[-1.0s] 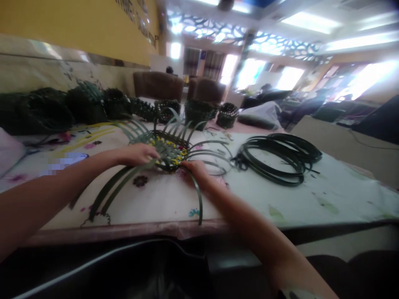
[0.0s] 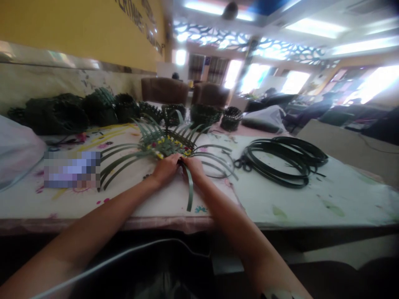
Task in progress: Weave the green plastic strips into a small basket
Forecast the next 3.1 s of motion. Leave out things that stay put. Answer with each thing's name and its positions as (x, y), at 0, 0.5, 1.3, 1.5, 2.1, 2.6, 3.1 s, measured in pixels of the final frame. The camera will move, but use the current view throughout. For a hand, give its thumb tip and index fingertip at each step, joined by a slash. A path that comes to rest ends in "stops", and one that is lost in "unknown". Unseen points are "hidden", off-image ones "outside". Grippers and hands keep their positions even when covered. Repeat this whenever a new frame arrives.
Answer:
right hand: (181, 164)/(180, 164) (181, 166)/(181, 165) (181, 167)/(181, 167) (181, 166)/(180, 166) (198, 163)/(196, 166) (194, 166)/(187, 162) (181, 155)/(181, 158)

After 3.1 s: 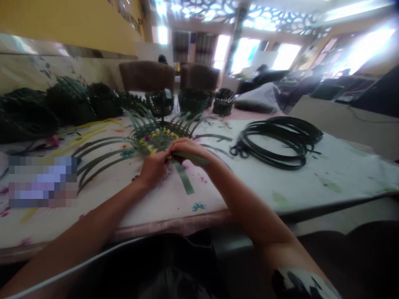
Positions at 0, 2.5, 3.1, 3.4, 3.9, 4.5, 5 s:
left hand: (168, 161)/(171, 159) (166, 159)/(166, 160) (165, 158)/(166, 159) (167, 158)/(166, 159) (169, 159)/(166, 162) (167, 160)/(170, 155) (155, 149)/(155, 144)
right hand: (171, 151)/(170, 155) (215, 155)/(214, 159) (186, 156)/(183, 158) (180, 156)/(175, 158) (180, 158)/(180, 162) (181, 157)/(181, 161) (179, 147)/(177, 149)

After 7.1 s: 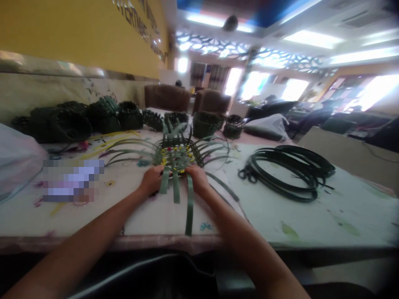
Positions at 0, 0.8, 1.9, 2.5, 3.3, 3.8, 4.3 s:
left hand: (170, 172)/(167, 177) (168, 173)/(168, 174) (185, 175)/(184, 178) stops
right hand: (185, 175)/(184, 178) (185, 174)/(183, 176) (190, 175)/(187, 176) (202, 174)/(197, 175) (203, 185)/(202, 188) (209, 187)/(205, 190) (212, 181)/(208, 183)

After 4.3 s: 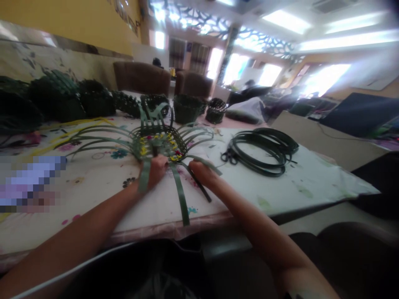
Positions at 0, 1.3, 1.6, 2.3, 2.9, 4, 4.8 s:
left hand: (165, 163)/(165, 168) (168, 163)/(167, 168) (166, 165)/(166, 168) (166, 164)/(170, 167) (153, 163)/(155, 162) (150, 165)/(157, 157) (167, 165)/(165, 168)
right hand: (195, 167)/(191, 169) (177, 161)/(180, 165) (184, 152)/(184, 155) (190, 161)/(184, 158) (178, 169)/(176, 170) (173, 170)/(170, 171) (178, 166)/(174, 166)

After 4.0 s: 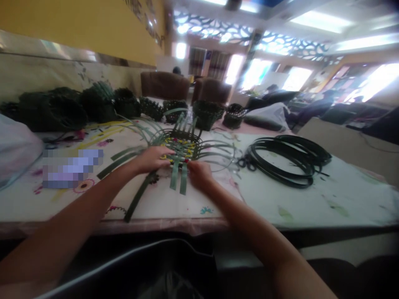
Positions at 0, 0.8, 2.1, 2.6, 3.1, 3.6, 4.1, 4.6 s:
left hand: (171, 162)/(178, 156) (186, 164)/(183, 168) (185, 166)/(184, 168) (182, 169)/(187, 167) (190, 158)/(190, 158) (190, 158)/(187, 162) (189, 160)/(184, 164) (188, 161)/(186, 163)
right hand: (190, 170)/(187, 171) (196, 167)/(192, 166) (192, 160)/(191, 163) (190, 162)/(192, 166) (189, 161)/(189, 163) (194, 165)/(192, 161) (205, 154)/(204, 160) (199, 148)/(203, 154)

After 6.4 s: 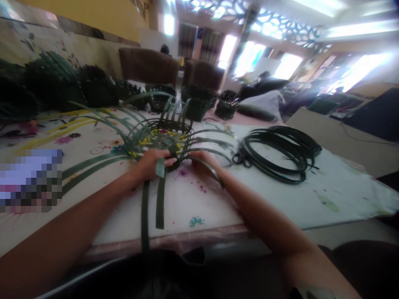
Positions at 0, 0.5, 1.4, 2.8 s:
left hand: (175, 159)/(172, 163) (168, 164)/(169, 165) (165, 165)/(167, 166) (126, 193)/(139, 182)

